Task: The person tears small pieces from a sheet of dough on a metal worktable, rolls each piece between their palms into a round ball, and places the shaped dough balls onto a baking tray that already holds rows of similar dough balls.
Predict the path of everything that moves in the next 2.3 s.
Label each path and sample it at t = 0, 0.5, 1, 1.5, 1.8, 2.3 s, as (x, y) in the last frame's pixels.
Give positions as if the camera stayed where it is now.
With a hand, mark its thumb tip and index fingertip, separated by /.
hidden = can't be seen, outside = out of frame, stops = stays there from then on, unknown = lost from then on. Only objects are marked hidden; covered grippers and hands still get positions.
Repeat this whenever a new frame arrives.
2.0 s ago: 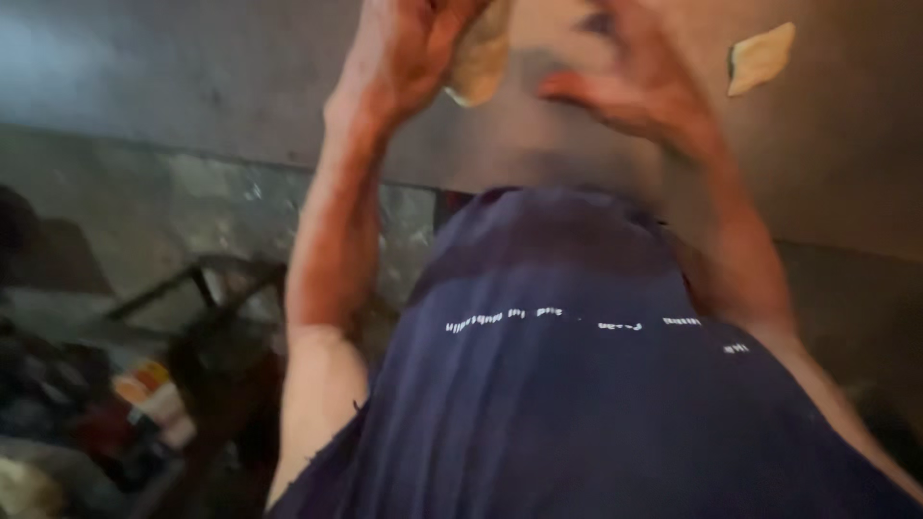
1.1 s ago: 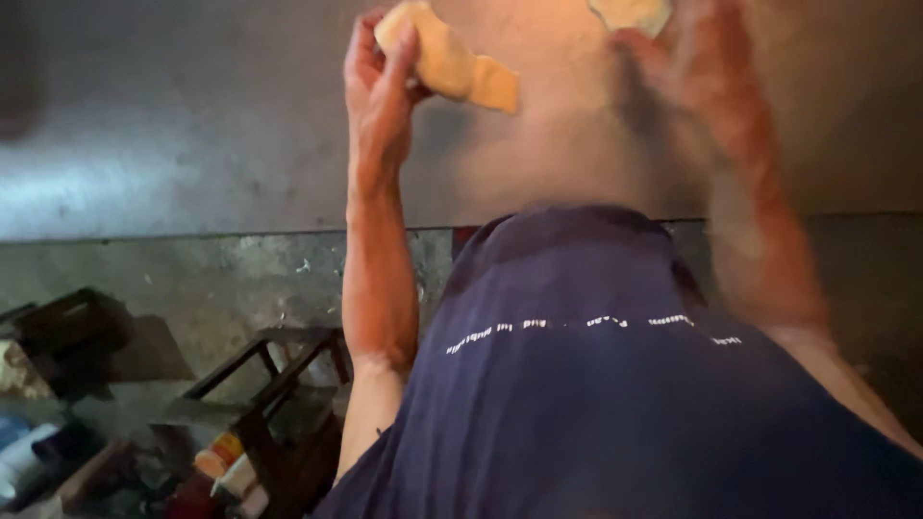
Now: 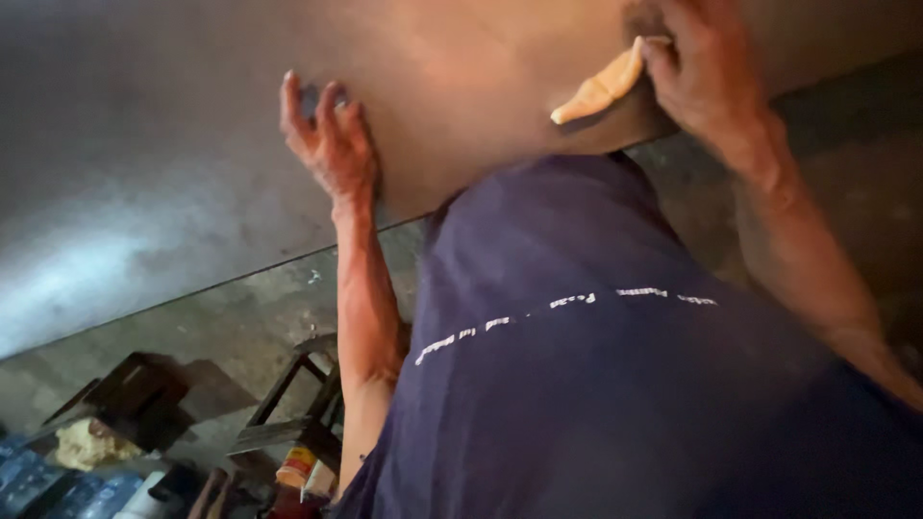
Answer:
small dough portion: (601, 85) (565, 105) (489, 56) (461, 52) (454, 39) (452, 198)
left hand: (351, 104)/(334, 94) (348, 98)/(337, 90) (493, 83)/(477, 35) (476, 72)/(456, 43) (464, 63)/(455, 26) outside
right hand: (636, 48)/(635, 13) (594, 92)/(582, 69) (503, 39)/(498, 44) (477, 55)/(480, 36) (466, 53)/(474, 34) (462, 189)/(455, 174)

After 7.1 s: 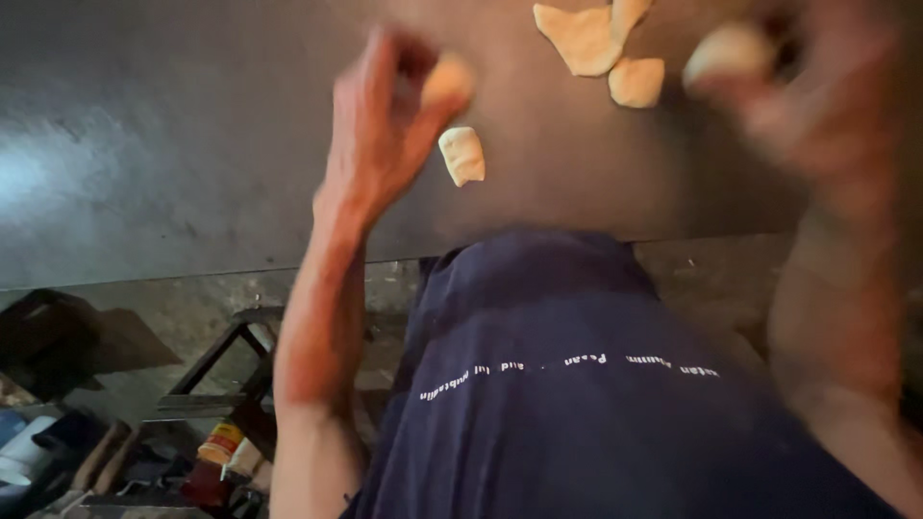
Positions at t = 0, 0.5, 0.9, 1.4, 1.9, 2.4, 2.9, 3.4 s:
irregular dough strip: (591, 36) (591, 36) (591, 36) (565, 2) (516, 32) (511, 40) (495, 20) hidden
left hand: (470, 102)/(441, 63) (548, 28)/outside outside outside outside outside outside outside

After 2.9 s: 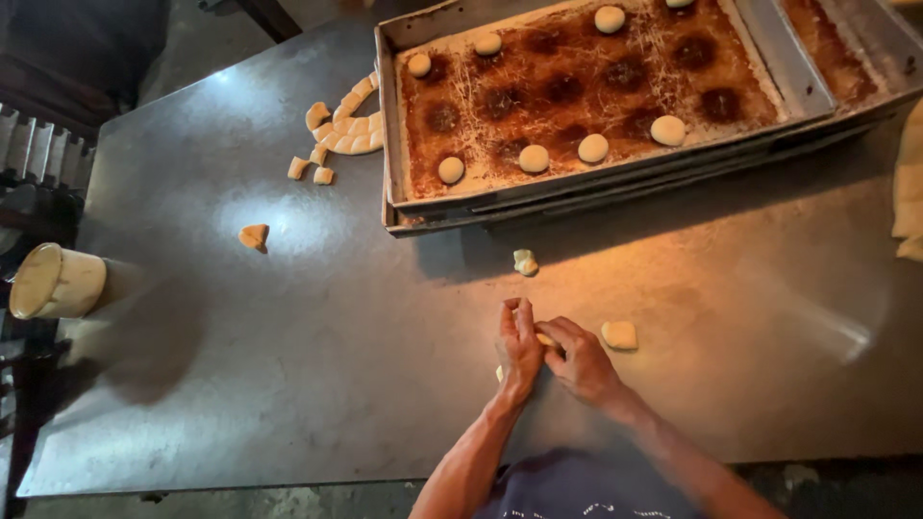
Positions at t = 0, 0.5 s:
right hand: (548, 349)/(537, 327) (545, 374)/(533, 347)

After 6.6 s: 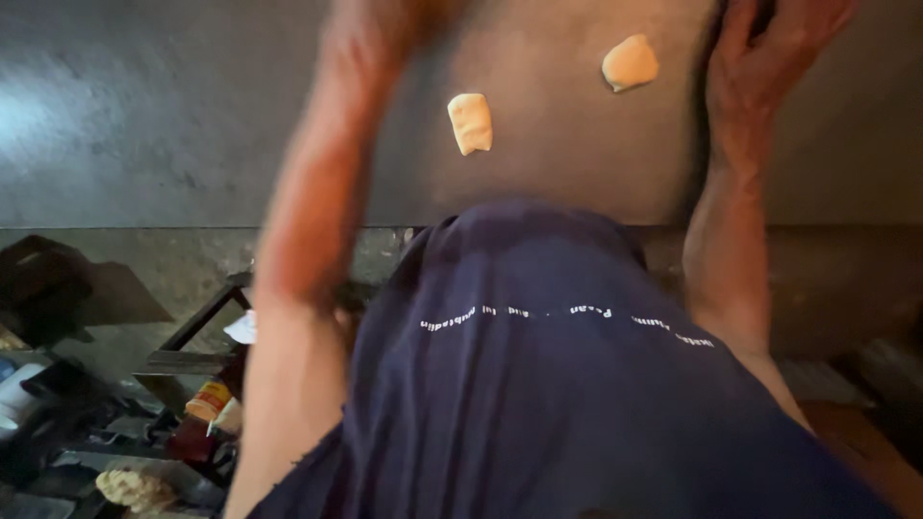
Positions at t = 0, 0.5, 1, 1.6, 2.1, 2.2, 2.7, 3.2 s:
square dough piece: (630, 63) (629, 48) hidden hidden (577, 116) hidden hidden hidden
ragged dough scrap: hidden hidden outside (581, 37) outside outside stops
right hand: outside (616, 40)/(627, 30) outside (590, 5)/outside (587, 138)/(591, 119) (612, 121)/(623, 106) (617, 86)/(627, 73) (625, 91)/(637, 82)

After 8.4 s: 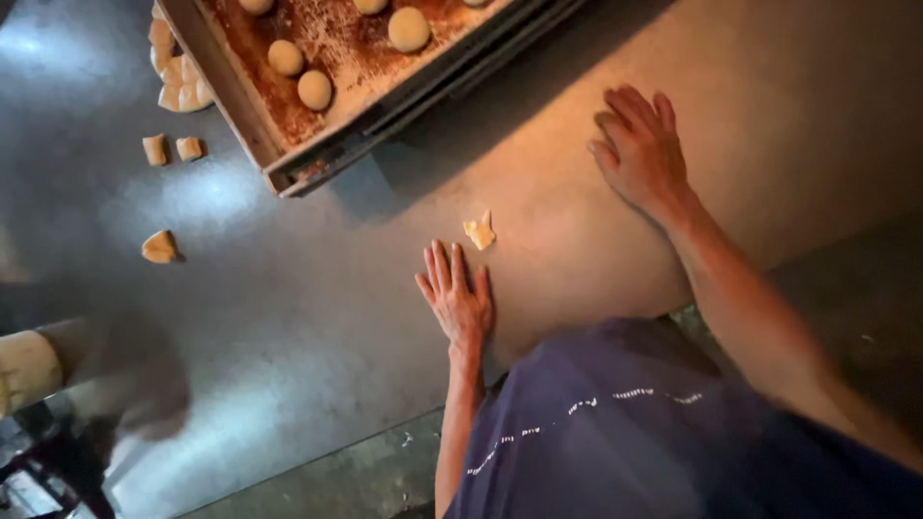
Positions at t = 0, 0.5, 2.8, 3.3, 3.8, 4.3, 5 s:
right hand: (597, 149)/(602, 125) (584, 141)/(587, 121) (605, 255)/(597, 231) (754, 162)/(753, 148) (765, 126)/(770, 112) (785, 86)/(790, 55) (787, 101)/(797, 75)

